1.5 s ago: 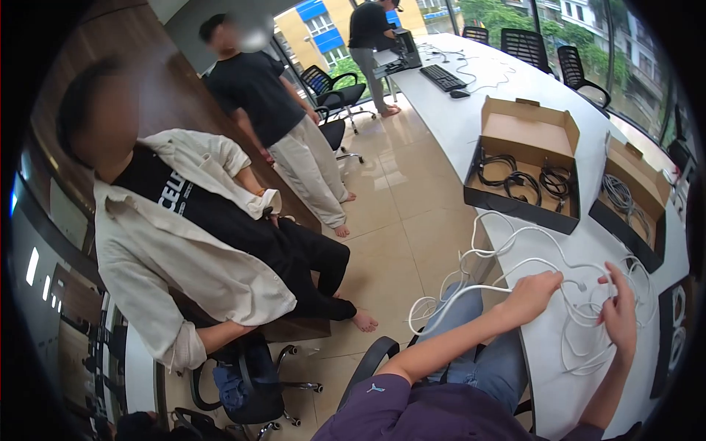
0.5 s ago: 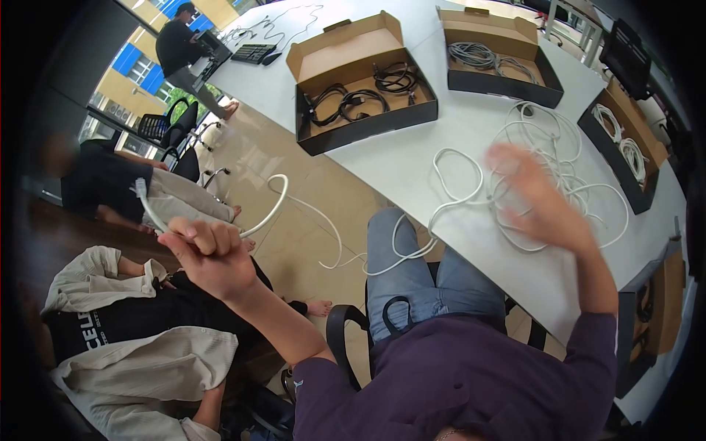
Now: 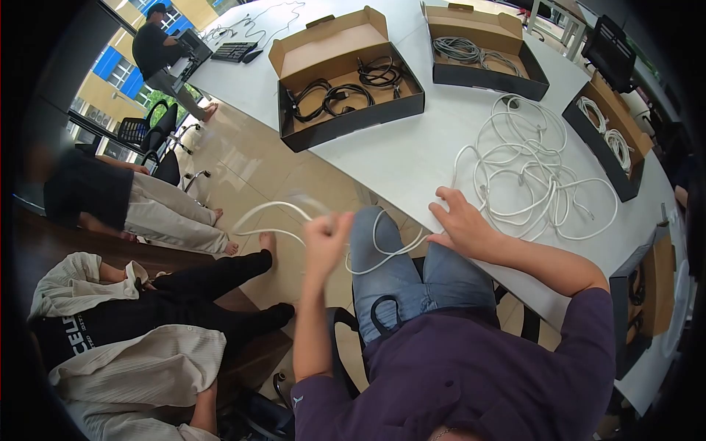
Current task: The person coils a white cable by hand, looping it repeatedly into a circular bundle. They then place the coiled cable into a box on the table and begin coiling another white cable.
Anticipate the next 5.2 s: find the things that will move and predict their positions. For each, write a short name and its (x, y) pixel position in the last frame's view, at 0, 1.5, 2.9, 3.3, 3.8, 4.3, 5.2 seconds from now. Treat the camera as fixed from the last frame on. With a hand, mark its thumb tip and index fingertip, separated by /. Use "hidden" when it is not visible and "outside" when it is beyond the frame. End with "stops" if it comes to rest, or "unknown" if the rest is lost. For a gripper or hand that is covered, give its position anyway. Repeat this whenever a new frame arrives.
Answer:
long white network cable: (314, 224) (351, 253) (280, 256) (268, 264) (294, 228) (379, 164) (363, 135)
left hand: (349, 215)/(333, 239) (338, 260)/(338, 245) (304, 282)/(308, 265) (281, 284)/(276, 279) (332, 239)/(329, 232) (337, 200)/(299, 173) (355, 201)/(343, 166)
right hand: (433, 239)/(435, 206) (406, 258)/(350, 213) (316, 232)/(311, 239) (307, 244)/(293, 226) (317, 197)/(309, 205) (369, 121)/(379, 134) (391, 81)/(383, 103)

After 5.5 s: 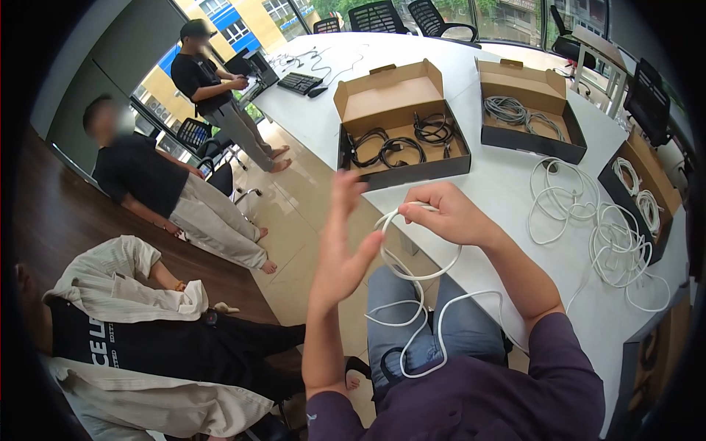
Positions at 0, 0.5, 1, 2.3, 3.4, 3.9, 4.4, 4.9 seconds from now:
long white network cable: (419, 240) (394, 218) (291, 221) (361, 237) (276, 267) (238, 279) (225, 280) (308, 313)
left hand: (376, 226)/(354, 180) (355, 201)/(361, 222) (244, 221)/(251, 230) (346, 239)/(367, 235) (249, 281)/(262, 287) (195, 298)/(202, 307) (182, 305)/(190, 313) (244, 308)/(262, 330)
right hand: (405, 210)/(411, 219) (417, 187)/(417, 151) (420, 272)/(425, 276) (380, 229)/(364, 228) (391, 323)/(394, 328) (456, 285)/(450, 303) (443, 288)/(443, 302) (416, 215)/(408, 222)

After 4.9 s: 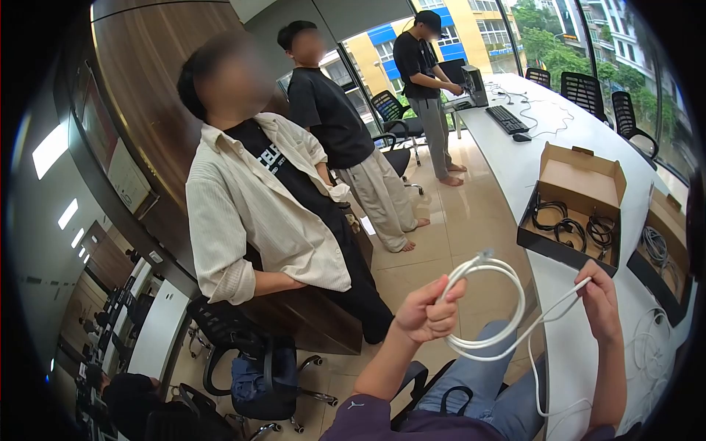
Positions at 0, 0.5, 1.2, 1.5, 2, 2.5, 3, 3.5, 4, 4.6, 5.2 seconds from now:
long white network cable: (483, 309) (529, 296) (513, 291) (516, 294) (490, 251) (464, 253) (468, 248) (467, 252) (477, 257) (506, 284) (510, 283)
left hand: (439, 274)/(442, 299) (503, 259)/(516, 272) (529, 271)/(529, 282) (533, 271)/(534, 286) (487, 224)/(492, 230) (445, 230)/(449, 234) (440, 237)/(448, 240) (442, 238)/(447, 244) (452, 246)/(458, 254) (491, 270)/(500, 277) (512, 292)/(520, 297)
right hand: (587, 285)/(578, 287) (550, 244)/(537, 235) (535, 262)/(543, 245) (535, 260)/(532, 264) (498, 322)/(489, 315) (536, 332)/(525, 337) (544, 345)/(533, 344) (547, 374)/(531, 376) (584, 298)/(575, 294) (561, 268)/(552, 259) (536, 273)/(528, 272)

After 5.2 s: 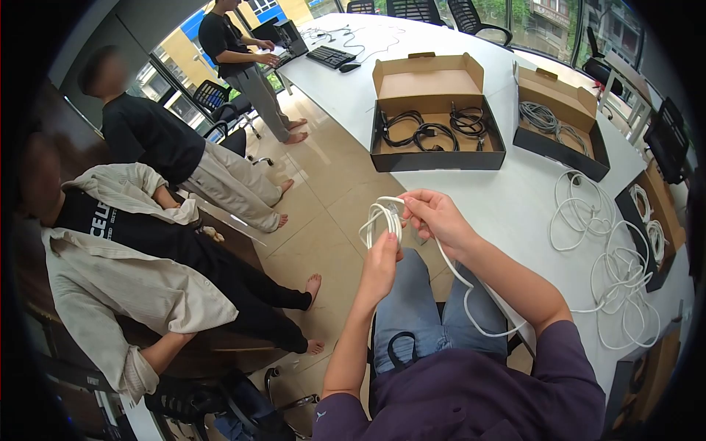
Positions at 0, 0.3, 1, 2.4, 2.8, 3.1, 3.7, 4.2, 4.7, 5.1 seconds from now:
long white network cable: (383, 224) (364, 228) (306, 251) (359, 296) (375, 274) (401, 258) (388, 205) (351, 176) (317, 194) (265, 196)
left hand: (390, 233)/(405, 231) (375, 228)/(386, 228) (279, 260)/(290, 258) (382, 314)/(385, 319) (403, 283)/(405, 278) (420, 264)/(425, 248) (361, 214)/(377, 214) (297, 196)/(298, 203) (258, 209)/(264, 214) (216, 219)/(224, 227)
right hand: (408, 200)/(399, 203) (395, 230)/(381, 215) (373, 307)/(360, 294) (405, 238)/(386, 244) (407, 259)/(391, 241) (425, 270)/(420, 231) (438, 278)/(429, 252) (503, 261)/(505, 275) (559, 249)/(555, 257) (557, 241)/(556, 241)

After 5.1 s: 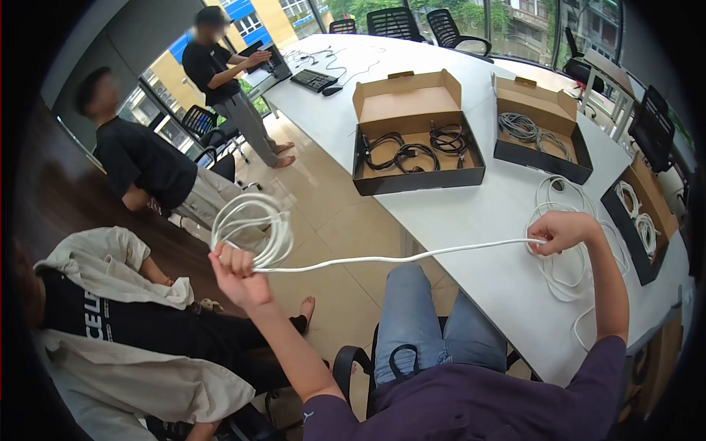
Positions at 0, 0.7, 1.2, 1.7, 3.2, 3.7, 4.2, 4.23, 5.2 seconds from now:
long white network cable: (253, 232) (305, 245) (399, 301) (287, 234) (383, 277) (395, 294) (399, 288) (401, 289) (430, 251)
left hand: (209, 252)/(217, 259) (253, 235)/(259, 247) (365, 277)/(374, 297) (230, 217)/(242, 230) (342, 282)/(360, 305) (362, 267)/(371, 292) (369, 282)/(375, 308) (373, 284)/(378, 311) (409, 245)/(418, 254)
right hand: (538, 251)/(537, 251) (548, 203)/(550, 205) (431, 296)/(422, 204) (288, 213)/(299, 218) (386, 254)/(376, 246) (423, 337)/(414, 342) (400, 275)/(400, 273) (405, 279)/(406, 279) (434, 235)/(434, 235)

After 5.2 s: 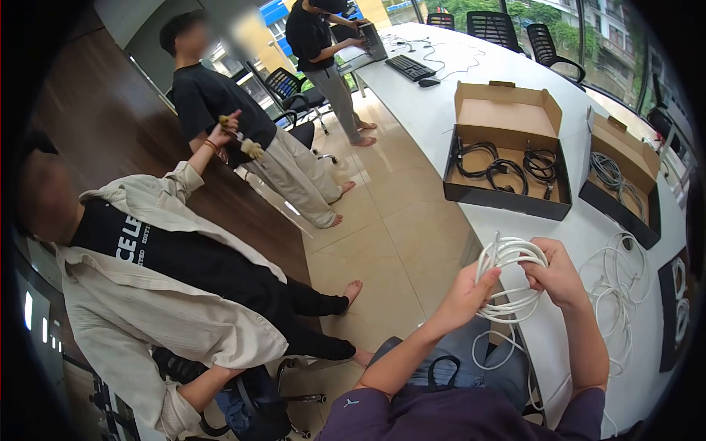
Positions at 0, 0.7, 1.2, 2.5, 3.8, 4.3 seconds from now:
long white network cable: (511, 279) (476, 234) (329, 209) (433, 279) (437, 259) (433, 275)
left hand: (495, 268)/(499, 279) (416, 219)/(430, 251) (268, 213)/(282, 234) (424, 271)/(418, 285) (418, 257)/(417, 270) (397, 265)/(401, 276)
right hand: (519, 264)/(519, 264) (531, 301)/(552, 213) (534, 357)/(537, 357) (544, 200)/(527, 208) (451, 285)/(468, 259) (455, 275)/(453, 262)

